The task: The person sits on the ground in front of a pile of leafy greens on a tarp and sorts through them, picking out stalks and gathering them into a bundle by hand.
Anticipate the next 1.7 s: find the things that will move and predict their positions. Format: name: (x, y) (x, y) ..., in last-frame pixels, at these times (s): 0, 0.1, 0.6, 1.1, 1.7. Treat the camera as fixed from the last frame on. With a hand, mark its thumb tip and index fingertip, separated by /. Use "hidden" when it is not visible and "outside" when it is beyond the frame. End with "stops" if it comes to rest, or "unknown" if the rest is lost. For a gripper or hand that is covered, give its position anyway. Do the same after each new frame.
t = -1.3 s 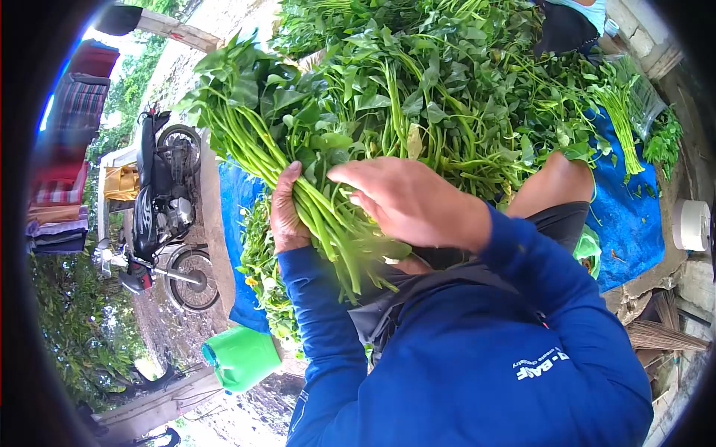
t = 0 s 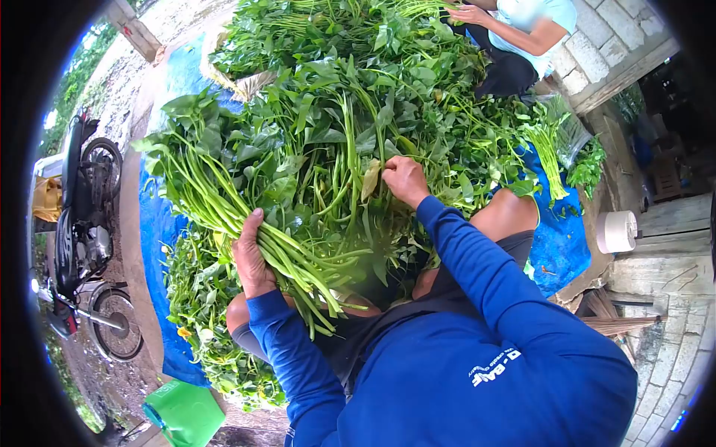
bundle of leafy green stalks: (235, 215) (235, 215) (246, 215) (248, 213) (269, 199)
single leafy green stalk: (383, 162) (385, 159) (378, 151) (385, 126) (379, 86)
left hand: (256, 211)/(264, 214) (256, 209)/(265, 212) (262, 210)/(271, 217) (273, 211)/(272, 207) (299, 211)/(299, 207)
right hand: (386, 169)/(388, 170) (389, 165)/(388, 168) (378, 157)/(380, 155) (380, 123)/(378, 122) (379, 98)/(382, 90)

